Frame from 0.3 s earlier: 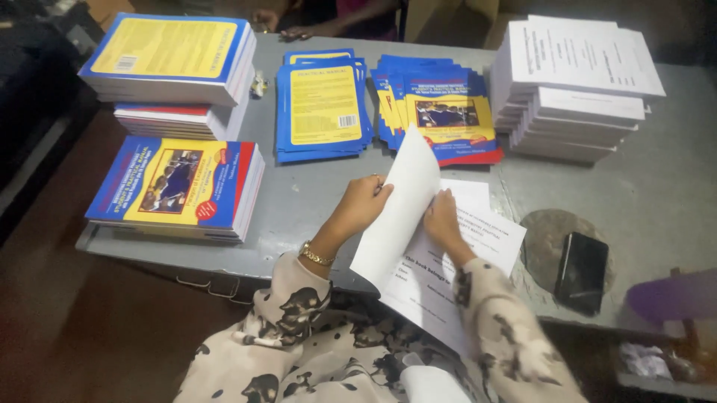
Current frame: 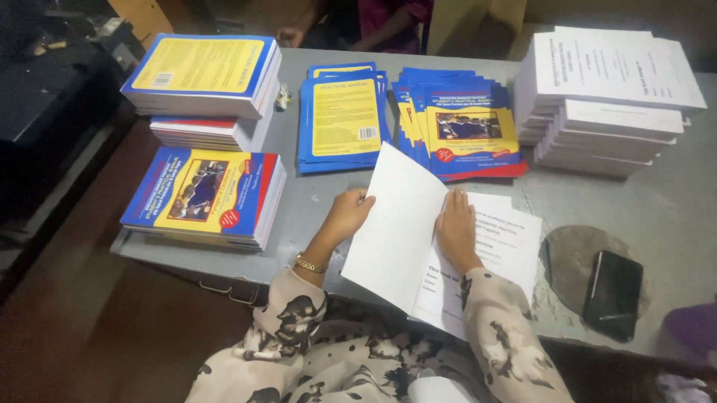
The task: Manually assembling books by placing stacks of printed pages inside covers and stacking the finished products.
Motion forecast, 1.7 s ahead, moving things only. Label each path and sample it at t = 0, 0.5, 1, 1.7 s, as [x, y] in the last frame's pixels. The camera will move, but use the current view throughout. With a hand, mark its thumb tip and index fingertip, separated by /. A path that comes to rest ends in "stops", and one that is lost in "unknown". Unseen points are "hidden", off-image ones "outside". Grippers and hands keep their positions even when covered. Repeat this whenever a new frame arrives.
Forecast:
left hand: [373, 197]/[372, 196] [354, 207]/[349, 221] [350, 223]/[343, 238] [347, 231]/[342, 246]
right hand: [444, 211]/[450, 192] [436, 211]/[449, 192] [428, 210]/[447, 191] [426, 210]/[446, 192]

